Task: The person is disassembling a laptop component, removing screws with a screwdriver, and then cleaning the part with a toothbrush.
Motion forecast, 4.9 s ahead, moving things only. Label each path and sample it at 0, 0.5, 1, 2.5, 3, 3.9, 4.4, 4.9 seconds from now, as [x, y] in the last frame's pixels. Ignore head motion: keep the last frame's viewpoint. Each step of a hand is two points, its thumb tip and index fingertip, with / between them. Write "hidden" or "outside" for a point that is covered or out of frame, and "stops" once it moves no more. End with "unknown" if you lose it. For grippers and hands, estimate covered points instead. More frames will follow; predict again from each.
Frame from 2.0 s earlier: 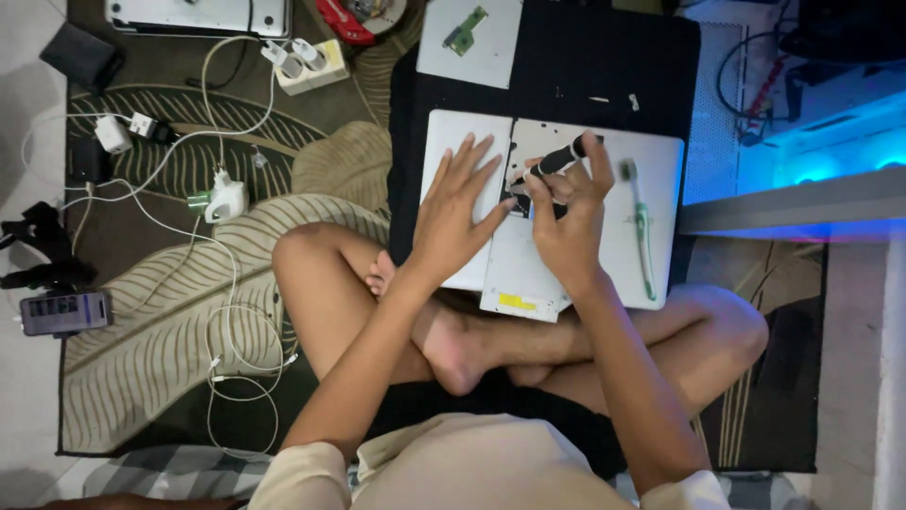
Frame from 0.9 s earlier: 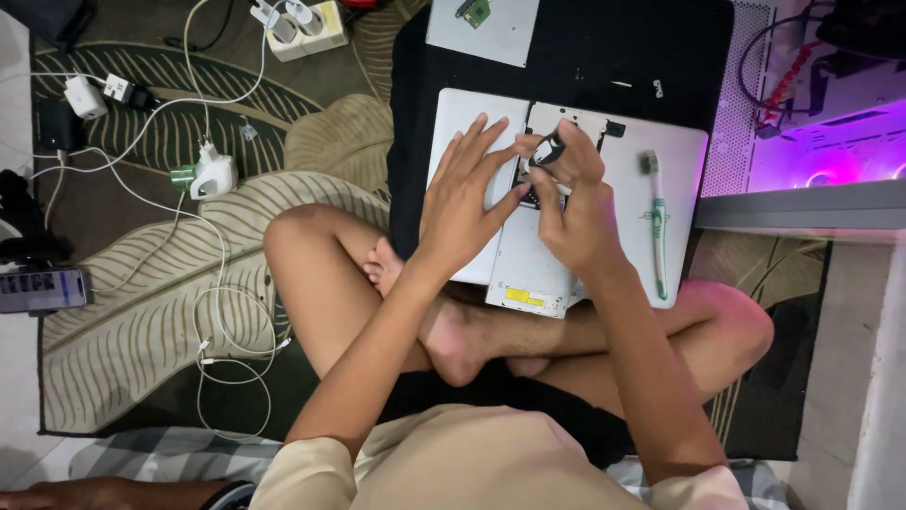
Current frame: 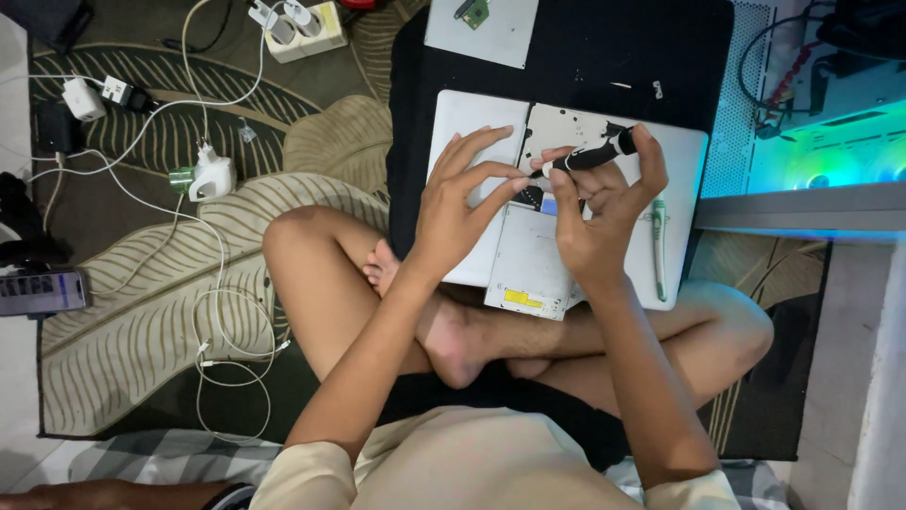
black and white screwdriver: [587, 157] [592, 164] [600, 162] [556, 148] [553, 153] [546, 157] [542, 158] [534, 167]
left hand: [527, 184]/[525, 176] [516, 182]/[519, 178] [521, 187]/[520, 163] [530, 198]/[527, 152] stops
right hand: [565, 173]/[650, 131] [567, 179]/[661, 147] [570, 170]/[670, 143] [537, 173]/[579, 122] [537, 174]/[580, 126] [531, 176]/[572, 127] [525, 181]/[552, 136] [518, 183]/[548, 145]

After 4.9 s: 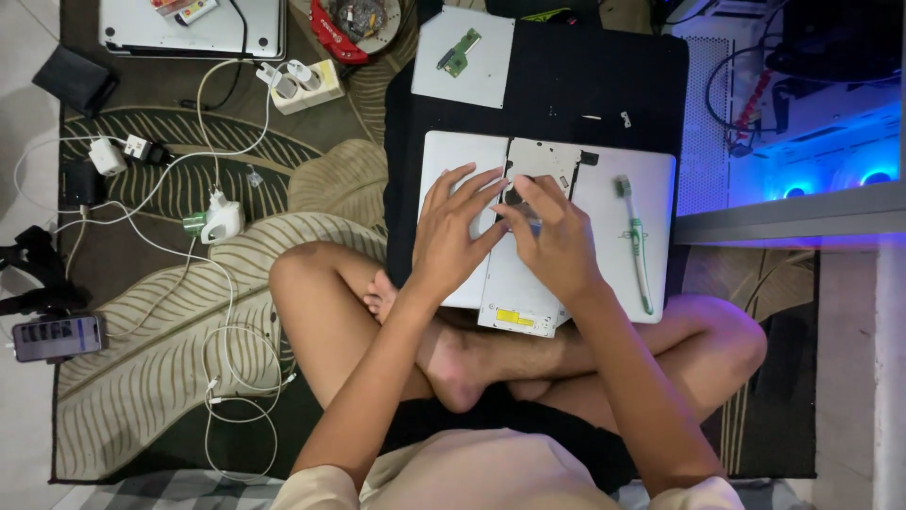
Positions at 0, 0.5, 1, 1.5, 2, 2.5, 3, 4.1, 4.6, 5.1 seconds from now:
black and white screwdriver: [514, 194] [518, 191] [525, 181] [525, 188] [523, 188] [620, 297] [572, 355] [586, 344] [653, 265] [645, 158]
left hand: [511, 223]/[508, 181] [511, 222]/[506, 182] [513, 221]/[508, 181] [511, 222]/[506, 182] [513, 223]/[508, 183] [511, 220]/[502, 184] [547, 172]/[542, 128] [485, 326]/[540, 283] [484, 305]/[538, 282] [472, 323]/[530, 283]
right hand: [502, 209]/[525, 173] [507, 204]/[528, 163] [516, 202]/[539, 159] [516, 205]/[543, 164] [520, 204]/[543, 166] [605, 312]/[651, 256] [557, 345]/[546, 334] [560, 342]/[555, 337] [603, 267]/[637, 234] [628, 165]/[630, 155]

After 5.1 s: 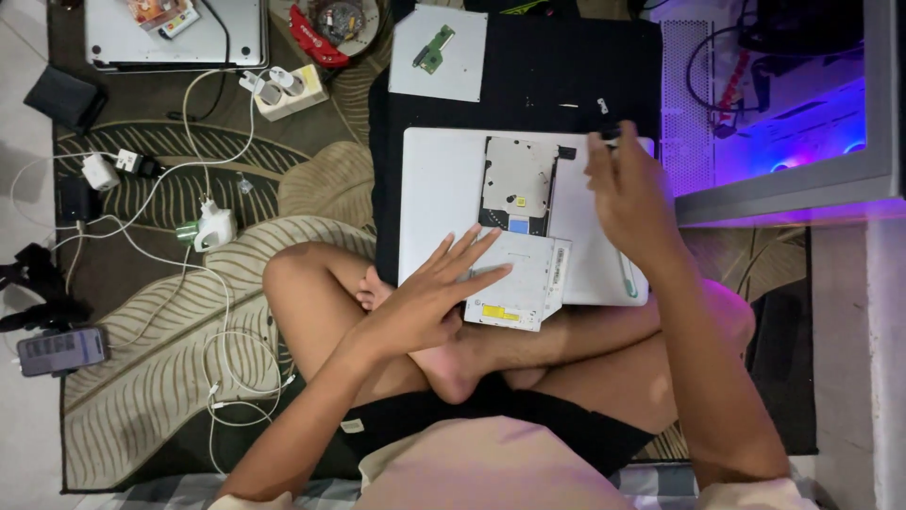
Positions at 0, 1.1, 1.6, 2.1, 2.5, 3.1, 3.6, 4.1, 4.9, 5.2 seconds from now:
black and white screwdriver: [610, 139] [613, 57] [595, 75] stops
green and white toothbrush: [624, 265] [624, 265] [624, 265] [576, 281] [493, 335] [526, 312] [503, 196] [555, 150] [596, 203] [603, 181]
left hand: [454, 313]/[507, 271] [466, 337]/[505, 258] [478, 350]/[481, 232] [479, 341]/[467, 228] [472, 343]/[462, 226] [475, 339]/[480, 243] [485, 332]/[481, 244] stops
right hand: [595, 148]/[599, 138] [630, 48]/[635, 59] [624, 148]/[644, 159] [608, 277]/[614, 257] [557, 318]/[528, 296] [586, 321]/[560, 301] [548, 211]/[535, 210] [581, 210]/[567, 197] [591, 224]/[568, 207] [600, 210]/[578, 187]

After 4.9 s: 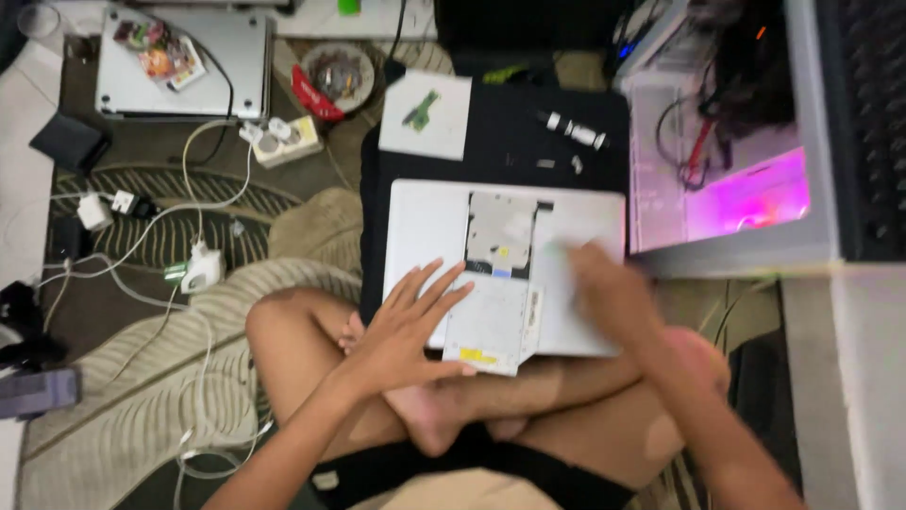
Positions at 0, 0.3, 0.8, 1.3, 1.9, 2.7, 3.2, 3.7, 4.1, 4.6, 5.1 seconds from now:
laptop optical disc drive: [495, 279] [496, 275] [496, 284] [500, 278] [495, 281] [493, 282] [487, 286] [486, 268] [486, 312] [480, 318] [477, 305]
green and white toothbrush: [561, 251] [560, 230] [592, 270] [563, 371] [569, 270] [547, 290] stops
left hand: [476, 374]/[473, 287] [477, 375]/[472, 288] [478, 380]/[474, 289] [477, 373]/[474, 282] [473, 379]/[472, 280] [476, 375]/[483, 375] [460, 370]/[465, 355] [413, 326]/[416, 338] [373, 297]/[402, 257] [408, 291]/[441, 258] [415, 296]/[437, 263]
right hand: [573, 269]/[552, 252] [582, 256]/[561, 234] [608, 293]/[588, 270] [589, 393]/[561, 362] [574, 285]/[595, 266] [487, 243]/[505, 197] [491, 229]/[491, 195] [545, 245]/[550, 220] [547, 379]/[566, 391] [528, 394]/[527, 411] [557, 383]/[566, 397]

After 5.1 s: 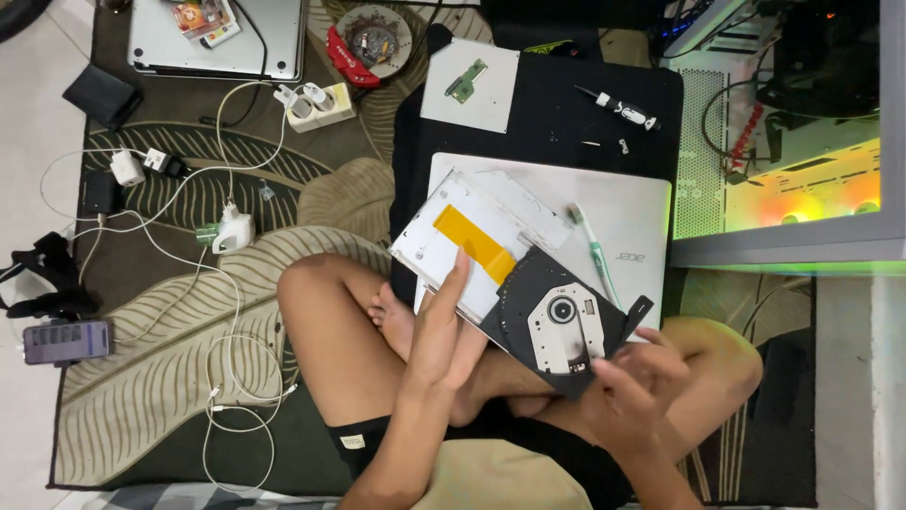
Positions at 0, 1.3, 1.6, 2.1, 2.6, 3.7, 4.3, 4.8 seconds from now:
laptop optical disc drive: [520, 278] [522, 276] [530, 279] [527, 281] [533, 279] [552, 291] [559, 297] [562, 297]
left hand: [462, 264]/[482, 233] [369, 277]/[462, 229] [369, 275]/[461, 224] [380, 275]/[459, 227] [438, 274]/[480, 234] [484, 344]/[468, 277] [490, 349]/[465, 271] [493, 356]/[471, 279]
right hand: [593, 360]/[605, 372] [588, 341]/[605, 290] [605, 341]/[612, 306] [597, 343]/[612, 299] [596, 345]/[608, 310] [626, 340]/[628, 342] [642, 346]/[643, 338] [648, 351]/[672, 300]

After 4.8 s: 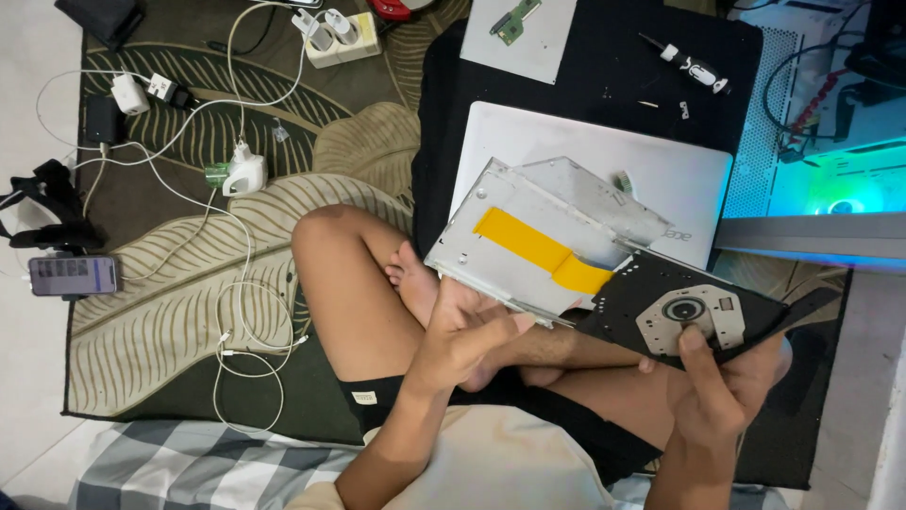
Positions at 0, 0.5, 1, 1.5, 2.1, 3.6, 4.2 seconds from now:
laptop optical disc drive: [604, 272] [589, 264] [588, 264] [579, 261] [577, 264] [559, 298] [557, 296]
left hand: [520, 329]/[502, 243] [521, 311]/[493, 236] [530, 316]/[472, 233] [517, 316]/[486, 233] [493, 279]/[495, 234] [491, 294]/[485, 242] [515, 260]/[487, 215]
right hand: [693, 339]/[731, 286] [674, 325]/[684, 314] [659, 334]/[682, 306] [641, 330]/[673, 287] [633, 325]/[659, 290] [630, 340]/[657, 283] [626, 345]/[653, 286]

